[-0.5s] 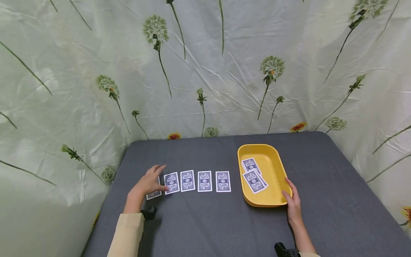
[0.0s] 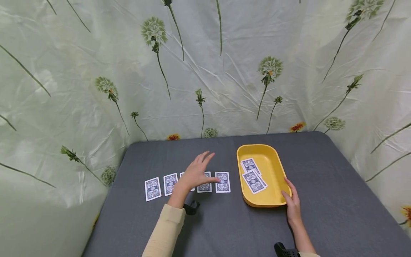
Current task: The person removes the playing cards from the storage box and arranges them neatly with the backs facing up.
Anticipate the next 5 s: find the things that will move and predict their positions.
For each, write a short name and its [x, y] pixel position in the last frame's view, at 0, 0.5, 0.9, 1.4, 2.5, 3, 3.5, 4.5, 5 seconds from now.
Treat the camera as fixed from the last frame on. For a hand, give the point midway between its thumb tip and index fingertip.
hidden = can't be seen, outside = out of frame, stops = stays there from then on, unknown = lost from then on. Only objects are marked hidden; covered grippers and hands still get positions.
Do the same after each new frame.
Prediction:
blue-backed playing card: [254, 181] [254, 181] [256, 181] [256, 181] [256, 183] [257, 184] [259, 180] [227, 215] [227, 212]
left hand: [215, 168] [254, 173] [264, 181] [260, 188] [261, 188] [264, 191] [268, 189] [233, 220] [231, 218]

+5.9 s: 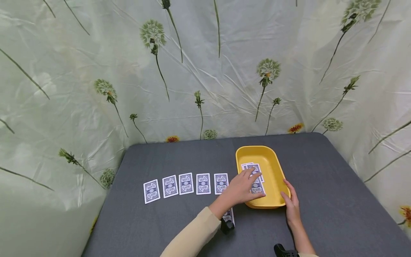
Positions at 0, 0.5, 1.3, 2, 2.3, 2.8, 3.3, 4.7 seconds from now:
blue-backed playing card: [256, 186] [257, 186] [259, 187] [265, 187] [263, 185] [230, 182] [202, 209] [204, 212]
left hand: [262, 185] [265, 184] [267, 191] [272, 193] [269, 192] [236, 188] [208, 215] [230, 201]

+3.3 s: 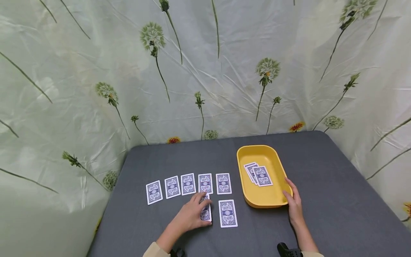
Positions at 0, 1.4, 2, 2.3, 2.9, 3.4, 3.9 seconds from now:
left hand: [211, 215] [232, 201] [266, 177] [266, 171] [266, 172] [272, 167] [267, 177]

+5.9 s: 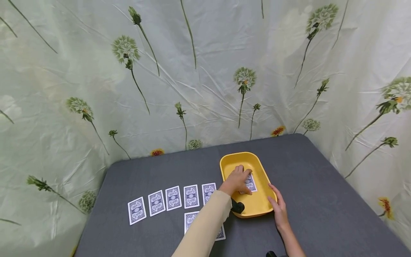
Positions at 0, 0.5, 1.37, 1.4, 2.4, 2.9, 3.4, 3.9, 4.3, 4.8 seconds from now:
blue-backed playing card: [248, 183] [251, 181] [250, 178] [249, 178] [173, 226] stops
left hand: [251, 183] [256, 187] [256, 185] [255, 186] [177, 233] [177, 234] [176, 234] [177, 233] [177, 232] [204, 210]

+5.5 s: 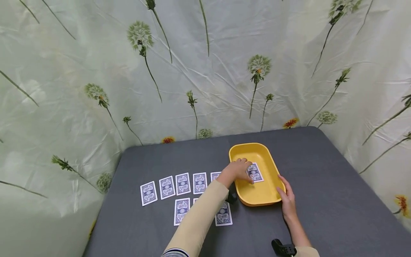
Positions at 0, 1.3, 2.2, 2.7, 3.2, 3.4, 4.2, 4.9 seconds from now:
blue-backed playing card: [254, 172] [253, 176] [253, 176] [255, 175] [233, 172] [206, 182] [165, 219] [165, 214]
left hand: [252, 174] [252, 181] [257, 181] [260, 181] [237, 175] [208, 182] [166, 223] [167, 219]

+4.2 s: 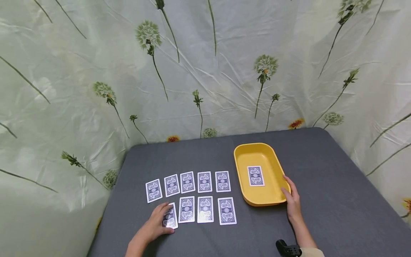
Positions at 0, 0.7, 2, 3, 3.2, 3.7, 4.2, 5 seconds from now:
blue-backed playing card: [256, 176] [256, 176] [256, 176] [256, 179] [257, 178] [262, 173] [232, 167] [148, 217]
left hand: [171, 221] [172, 216] [259, 179] [264, 180] [264, 183] [268, 178] [237, 167] [149, 219]

